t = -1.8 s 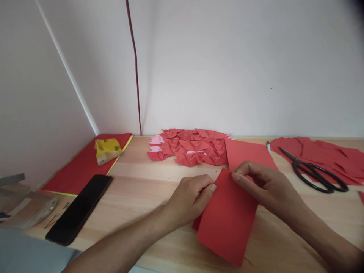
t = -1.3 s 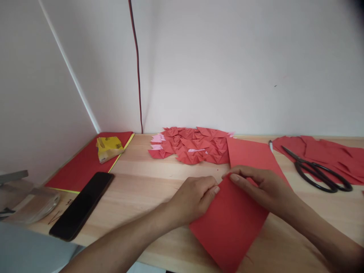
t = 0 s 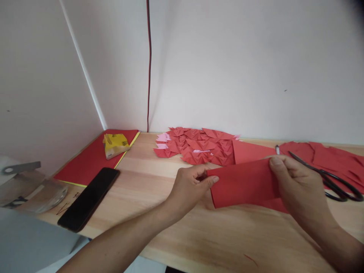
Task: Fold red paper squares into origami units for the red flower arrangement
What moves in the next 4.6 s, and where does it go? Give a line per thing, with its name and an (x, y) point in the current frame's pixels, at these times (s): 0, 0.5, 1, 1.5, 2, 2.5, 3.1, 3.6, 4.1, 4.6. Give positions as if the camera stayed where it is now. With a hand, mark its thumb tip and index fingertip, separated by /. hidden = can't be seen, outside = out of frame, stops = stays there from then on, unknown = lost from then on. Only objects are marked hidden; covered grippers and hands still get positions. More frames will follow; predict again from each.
folded red paper sheet: (243, 184) (236, 192) (228, 210) (221, 203) (217, 190) (211, 196) (213, 198) (210, 210) (209, 213) (212, 211)
left hand: (218, 178)/(214, 184) (219, 180)/(221, 174) (221, 188)/(233, 194) (214, 185)/(220, 184) (202, 180)/(207, 186) (205, 184)/(213, 181) (204, 183)/(210, 180) (196, 201)/(199, 205) (210, 212)/(212, 200) (218, 225)/(225, 204)
right hand: (269, 159)/(267, 169) (252, 164)/(253, 177) (237, 171)/(237, 184) (235, 172)/(228, 160) (196, 207)/(202, 176) (207, 218)/(217, 186) (227, 220)/(230, 188) (227, 202)/(213, 184) (223, 198)/(209, 185) (225, 199)/(210, 184)

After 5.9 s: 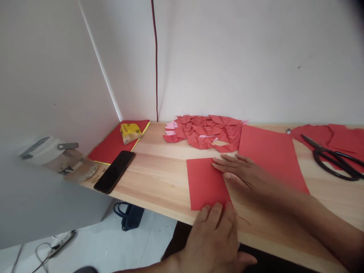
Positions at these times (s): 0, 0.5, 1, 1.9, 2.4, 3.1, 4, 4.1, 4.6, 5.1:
folded red paper sheet: (208, 184) (207, 177) stops
left hand: (262, 266)/(235, 211) (236, 246)/(229, 220) (239, 239)/(227, 205) (235, 231)/(227, 203) (233, 229)/(228, 205) (231, 231)/(228, 207) (232, 230)/(228, 208) (232, 230)/(228, 208) (228, 226)/(228, 208) (230, 229)/(229, 208)
right hand: (224, 174)/(215, 164) (223, 231)/(202, 194) (222, 185)/(218, 162) (228, 189)/(237, 190) (229, 173)/(237, 173) (227, 168)/(232, 168) (228, 174)/(225, 168) (227, 170)/(225, 164) (231, 217)/(218, 196) (231, 190)/(224, 176)

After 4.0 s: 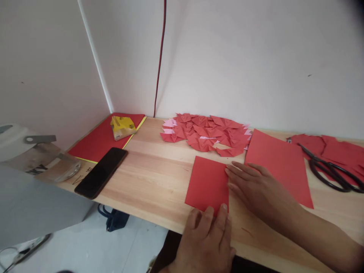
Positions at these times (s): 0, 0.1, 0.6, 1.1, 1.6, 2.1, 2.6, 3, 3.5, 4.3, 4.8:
folded red paper sheet: (208, 184) (208, 185) (208, 186) (208, 184) (206, 185) (217, 206) (213, 203) (214, 203) (214, 204) (215, 201) (213, 199)
left hand: (236, 243)/(231, 218) (236, 244)/(231, 218) (232, 239)/(231, 218) (233, 242)/(232, 219) (240, 246)/(231, 215) (215, 190)/(220, 184) (208, 185)/(211, 171) (211, 184)/(213, 169) (208, 184)/(213, 171) (210, 184)/(212, 171) (206, 173)/(202, 167)
right hand: (233, 182)/(227, 174) (231, 177)/(226, 169) (236, 230)/(221, 205) (235, 199)/(225, 182) (230, 184)/(223, 168) (236, 198)/(221, 183) (214, 202)/(213, 177) (235, 228)/(230, 196) (227, 218)/(221, 184) (241, 243)/(236, 205) (247, 239)/(237, 207)

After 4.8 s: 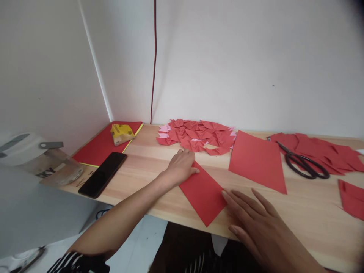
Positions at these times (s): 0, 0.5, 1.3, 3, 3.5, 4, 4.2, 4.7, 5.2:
folded red paper sheet: (203, 192) (203, 195) (204, 199) (210, 163) (226, 186) (218, 177) (221, 178) (218, 187) (222, 175)
left hand: (198, 170)/(194, 165) (190, 165)/(192, 164) (193, 170)/(196, 169) (197, 138)/(194, 142) (218, 155)/(216, 160) (208, 146)/(205, 150) (209, 147)/(202, 151) (215, 162)/(214, 168) (207, 150)/(206, 158)
right hand: (231, 222)/(223, 195) (234, 211)/(224, 191) (233, 211)/(223, 193) (237, 154)/(241, 163) (220, 158)/(222, 167) (222, 154)/(235, 165) (224, 155)/(235, 166) (220, 162)/(228, 172) (226, 154)/(230, 163)

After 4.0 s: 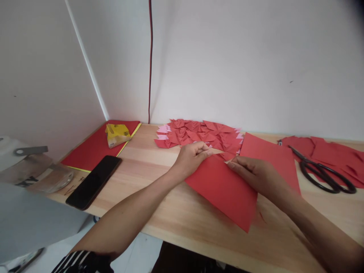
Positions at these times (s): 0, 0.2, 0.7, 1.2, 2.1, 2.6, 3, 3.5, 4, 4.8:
folded red paper sheet: (224, 190) (227, 192) (223, 200) (227, 187) (219, 174) (229, 189) (234, 201) (221, 195) (227, 189) (219, 183)
left hand: (212, 153)/(209, 157) (213, 153)/(205, 158) (219, 171)/(219, 178) (211, 157)/(209, 165) (202, 147)/(200, 154) (211, 156)/(208, 163) (219, 164)/(217, 172) (219, 165)/(218, 169) (213, 159)/(210, 166) (207, 153)/(202, 159)
right hand: (228, 162)/(243, 176) (231, 164)/(243, 177) (225, 171)/(234, 182) (233, 163)/(237, 172) (237, 158)/(255, 171) (243, 155)/(239, 157) (226, 167)/(231, 178) (226, 169)/(233, 180) (231, 164)/(246, 177) (248, 152)/(253, 165)

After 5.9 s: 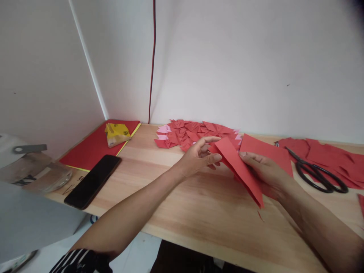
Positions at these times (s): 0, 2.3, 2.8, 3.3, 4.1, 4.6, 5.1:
folded red paper sheet: (237, 169) (205, 136) (199, 133) (202, 134) (210, 138) stops
black scissors: (316, 173) hidden (250, 179) (251, 178) (252, 175) (253, 172) (254, 172)
left hand: (225, 157)/(221, 141) (192, 137)/(197, 135) (186, 135)/(190, 133) (189, 137)/(194, 135) (201, 137)/(195, 134) (203, 141)/(205, 134) (209, 145)/(205, 139)

